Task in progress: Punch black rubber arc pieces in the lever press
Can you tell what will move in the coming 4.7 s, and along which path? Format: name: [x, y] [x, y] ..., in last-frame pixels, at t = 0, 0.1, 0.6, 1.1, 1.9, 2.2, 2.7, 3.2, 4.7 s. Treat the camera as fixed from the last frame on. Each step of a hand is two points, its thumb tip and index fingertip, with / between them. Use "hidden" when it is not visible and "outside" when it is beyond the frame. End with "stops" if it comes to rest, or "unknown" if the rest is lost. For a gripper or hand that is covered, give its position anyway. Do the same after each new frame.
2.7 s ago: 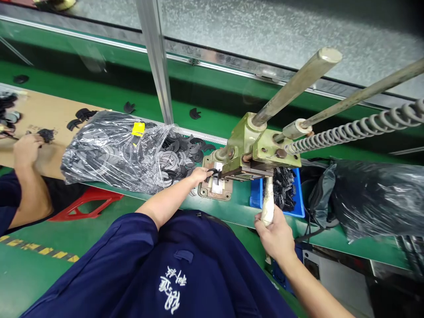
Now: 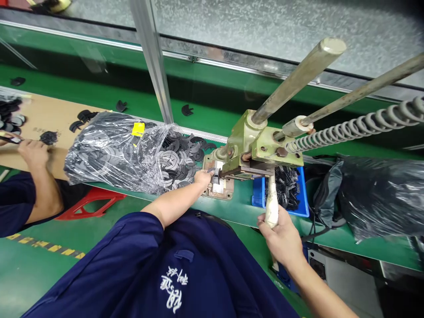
tape-wrapped press lever: [272, 205] [280, 213] [353, 237] stops
black rubber arc assembly: [219, 178] [217, 178] [220, 194] [224, 197] [231, 201] [225, 200] [222, 199] [219, 195] hidden
black rubber arc piece: [213, 178] [212, 177] [211, 195] [215, 198] [219, 200] [215, 197] hidden hidden hidden
left hand: [214, 171]/[211, 173] [213, 171]/[210, 173] [218, 187]/[213, 191] [221, 191]/[217, 196] [230, 195]/[224, 198] [218, 187]/[214, 184] [223, 193]/[218, 200] [223, 198]/[221, 196] [199, 168]/[198, 164]
right hand: [258, 219]/[262, 209] [268, 220]/[270, 209] [222, 207]/[225, 194] [222, 199]/[222, 197] [225, 199]/[222, 199] [226, 203]/[221, 197] [226, 205]/[222, 199] [228, 200]/[226, 190] [246, 220]/[245, 217]

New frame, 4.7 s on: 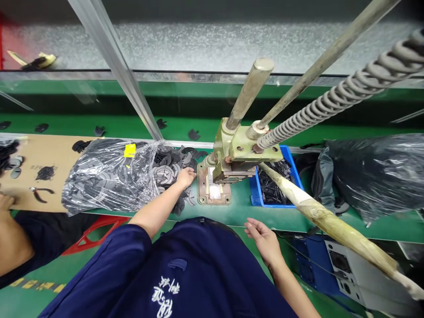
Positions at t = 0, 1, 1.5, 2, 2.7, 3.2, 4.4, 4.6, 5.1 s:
tape-wrapped press lever: [327, 221] [327, 221] [327, 221] [327, 221] [327, 221] [327, 221] [261, 200] stops
black rubber arc piece: hidden hidden [187, 189] [204, 198] [214, 204] [206, 186] stops
small black strip: hidden hidden hidden [255, 200] [231, 211] hidden hidden hidden hidden
left hand: [194, 178]/[193, 174] [182, 187]/[182, 181] [189, 190]/[187, 185] [208, 201]/[208, 195] [218, 207]/[221, 203] [206, 186]/[207, 185] [206, 183]/[206, 181] [189, 185]/[189, 182] [189, 214]/[191, 202]

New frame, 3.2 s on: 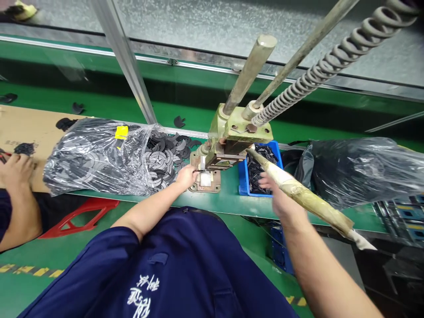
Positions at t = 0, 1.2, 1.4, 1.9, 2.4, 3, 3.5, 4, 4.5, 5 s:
tape-wrapped press lever: [305, 197] [248, 185] [248, 185] [248, 186] [249, 185] [249, 185] [249, 187] stops
black rubber arc piece: hidden hidden hidden hidden hidden [185, 172] [201, 166] stops
left hand: [198, 173]/[199, 172] [198, 170]/[198, 168] [181, 171]/[181, 169] [180, 199]/[182, 188] [175, 186]/[178, 175] [185, 167]/[185, 167] [204, 169]/[201, 169] stops
right hand: [267, 175]/[261, 168] [243, 199]/[252, 176] stops

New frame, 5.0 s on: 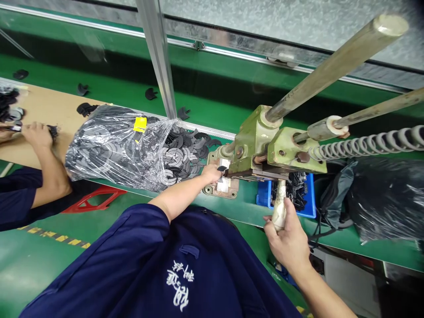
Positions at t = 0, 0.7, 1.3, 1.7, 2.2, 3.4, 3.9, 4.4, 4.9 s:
tape-wrapped press lever: [280, 208] [281, 208] [281, 208] [281, 209] [281, 208] [281, 210] [281, 209] [280, 209] [385, 256]
black rubber arc piece: [222, 169] [221, 168] [223, 175] [223, 175] [223, 175] [223, 175] [223, 175] [223, 176] [221, 181]
black rubber arc piece: hidden hidden hidden hidden [191, 165] [218, 168] [219, 169] [217, 175] [211, 182]
left hand: [225, 173]/[221, 174] [223, 173]/[219, 173] [198, 177]/[197, 174] [188, 175]/[189, 167] [192, 169]/[191, 166] [220, 171]/[219, 169] [219, 171]/[219, 169] [218, 170]/[216, 170] [216, 177]/[213, 178]

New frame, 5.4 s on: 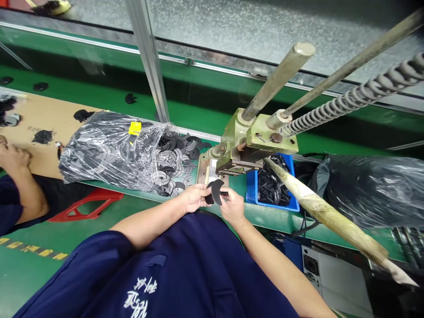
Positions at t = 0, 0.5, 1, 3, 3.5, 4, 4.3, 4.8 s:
black rubber arc piece: hidden hidden hidden hidden [195, 182] [204, 183] [217, 189] [212, 191]
small black strip: hidden hidden hidden hidden hidden [258, 187] [228, 193] [219, 193]
left hand: [215, 189]/[212, 191] [214, 184]/[210, 187] [217, 187]/[212, 190] [192, 183]/[190, 178] [197, 184]/[196, 179] [206, 186]/[206, 183] [221, 196]/[224, 187] [215, 194]/[218, 191]

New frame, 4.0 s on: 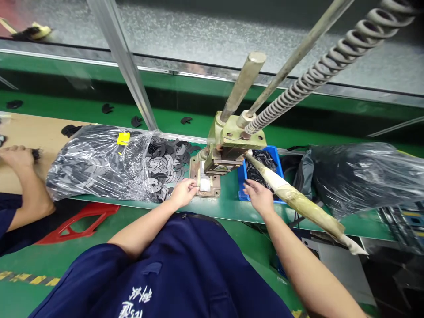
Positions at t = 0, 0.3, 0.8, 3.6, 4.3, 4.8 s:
tape-wrapped press lever: [299, 201] [299, 201] [299, 201] [247, 190] stops
black rubber arc piece: [195, 185] [207, 189] [203, 192] [200, 178] stops
small black strip: [246, 184] [218, 192] [209, 193] hidden hidden hidden
left hand: [197, 188]/[197, 185] [210, 196]/[213, 187] [205, 195]/[208, 191] [201, 176]/[202, 176] [183, 183]/[181, 178] [185, 181]/[186, 182]
right hand: [243, 182]/[241, 181] [216, 195]/[216, 187] [209, 188]/[208, 192] [240, 207]/[251, 187] stops

